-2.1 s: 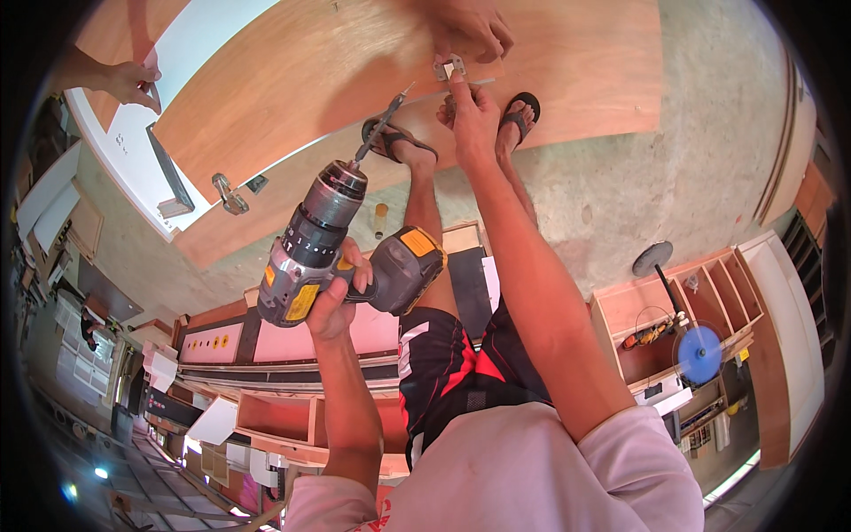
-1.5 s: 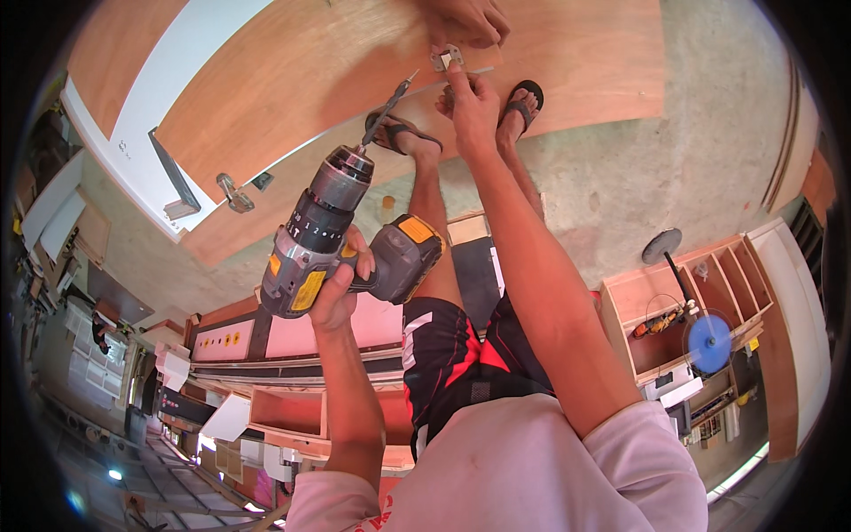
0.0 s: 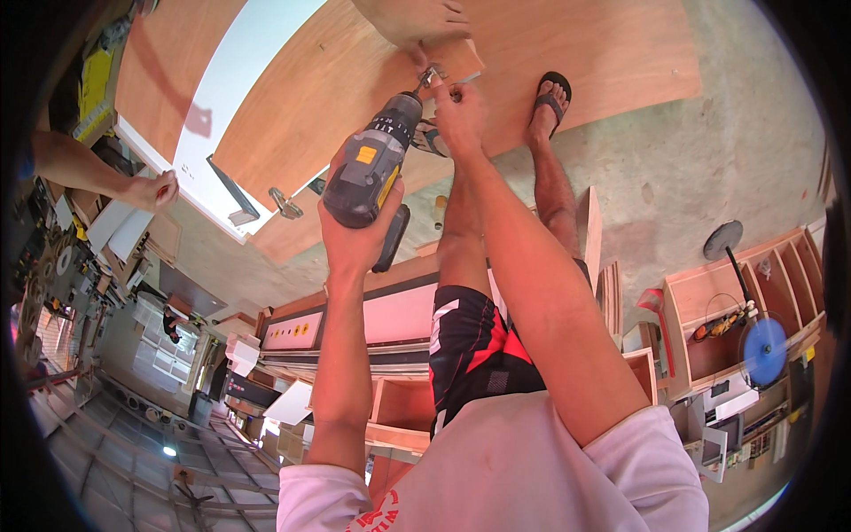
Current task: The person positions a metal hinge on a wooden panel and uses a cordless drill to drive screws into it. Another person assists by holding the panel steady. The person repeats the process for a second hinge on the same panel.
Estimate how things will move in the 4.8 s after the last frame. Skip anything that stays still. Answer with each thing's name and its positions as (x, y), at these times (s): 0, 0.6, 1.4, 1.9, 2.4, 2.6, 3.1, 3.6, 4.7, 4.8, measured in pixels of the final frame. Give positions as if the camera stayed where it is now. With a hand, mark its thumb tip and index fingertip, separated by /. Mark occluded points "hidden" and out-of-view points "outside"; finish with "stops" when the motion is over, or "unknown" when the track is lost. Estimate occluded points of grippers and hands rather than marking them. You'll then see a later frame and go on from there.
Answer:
grey and yellow cordless drill: (370, 170) (383, 151) (386, 143) (397, 128) (403, 125) (400, 124) (405, 122) (408, 121) (355, 251) (358, 248)
metal cabinet hinge: (436, 77) (434, 81) (433, 81) (435, 82) (435, 85) (435, 84) (437, 86) (437, 86) (454, 79) (456, 79)
left hand: (398, 183)/(364, 142) (408, 167)/(373, 125) (409, 161)/(377, 118) (412, 151)/(391, 95) (410, 152)/(392, 98) (411, 151)/(392, 97) (418, 147)/(398, 94) (420, 146)/(401, 97) (371, 256)/(365, 248) (374, 254)/(368, 247)
right hand: (433, 81)/(442, 96) (429, 81)/(442, 95) (429, 81)/(441, 97) (429, 84)/(439, 96) (430, 88)/(440, 100) (430, 88)/(441, 100) (432, 90)/(442, 103) (432, 91)/(442, 101) (451, 85)/(458, 88) (450, 86)/(457, 87)

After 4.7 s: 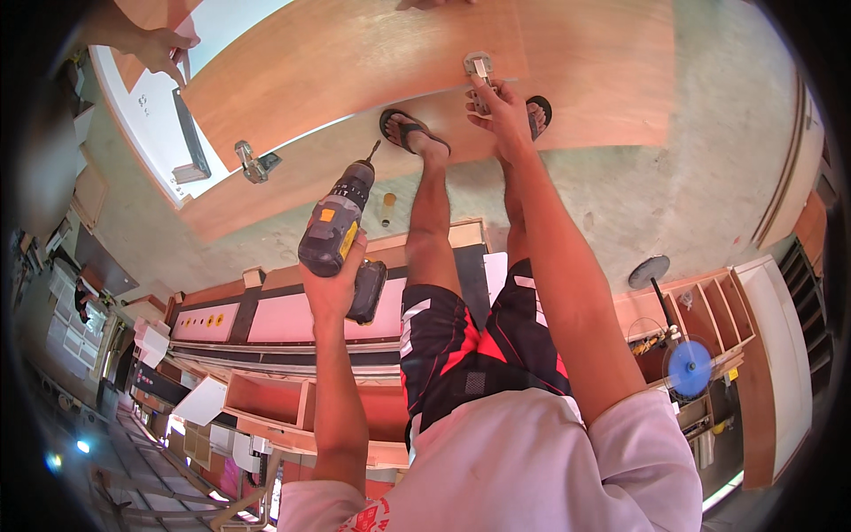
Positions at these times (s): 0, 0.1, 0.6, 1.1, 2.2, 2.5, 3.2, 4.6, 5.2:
grey and yellow cordless drill: (338, 227) (341, 225) (385, 167) (389, 146) (401, 146) (411, 145) (427, 211) (445, 127) (449, 123)
left hand: (359, 236)/(349, 227) (362, 234)/(352, 226) (405, 180)/(391, 169) (413, 160)/(393, 148) (423, 164)/(391, 121) (427, 162)/(391, 123) (452, 232)/(419, 175) (455, 154)/(440, 94) (459, 148)/(442, 90)
right hand: (477, 79)/(475, 84) (476, 80)/(475, 84) (478, 79)/(471, 85) (479, 80)/(473, 86) (447, 50)/(468, 45) (447, 53)/(458, 48) (486, 111)/(475, 109) (458, 83)/(446, 79) (457, 85)/(445, 78)

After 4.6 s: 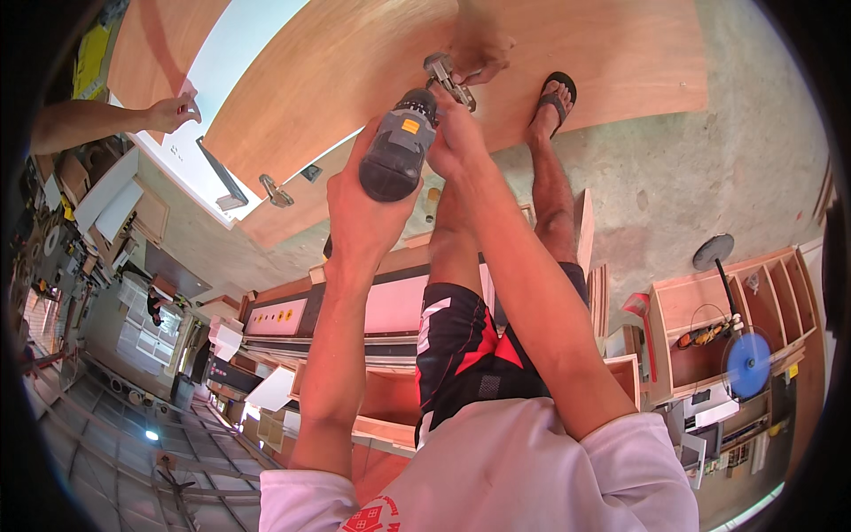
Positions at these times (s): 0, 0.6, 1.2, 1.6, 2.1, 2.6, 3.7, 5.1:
grey and yellow cordless drill: (399, 150) (400, 147) (399, 138) (397, 143) (395, 137) (381, 131) (379, 125) (401, 121)
left hand: (413, 175)/(388, 119) (414, 169)/(388, 115) (411, 163)/(389, 104) (418, 159)/(390, 100) (414, 161)/(391, 101) (402, 156)/(363, 136) (405, 154)/(378, 108) (411, 147)/(394, 90)
right hand: (435, 88)/(424, 86) (434, 90)/(422, 85) (427, 76)/(409, 87) (410, 83)/(403, 95) (423, 80)/(409, 97) (437, 89)/(457, 82) (432, 83)/(448, 74) (437, 96)/(448, 88)

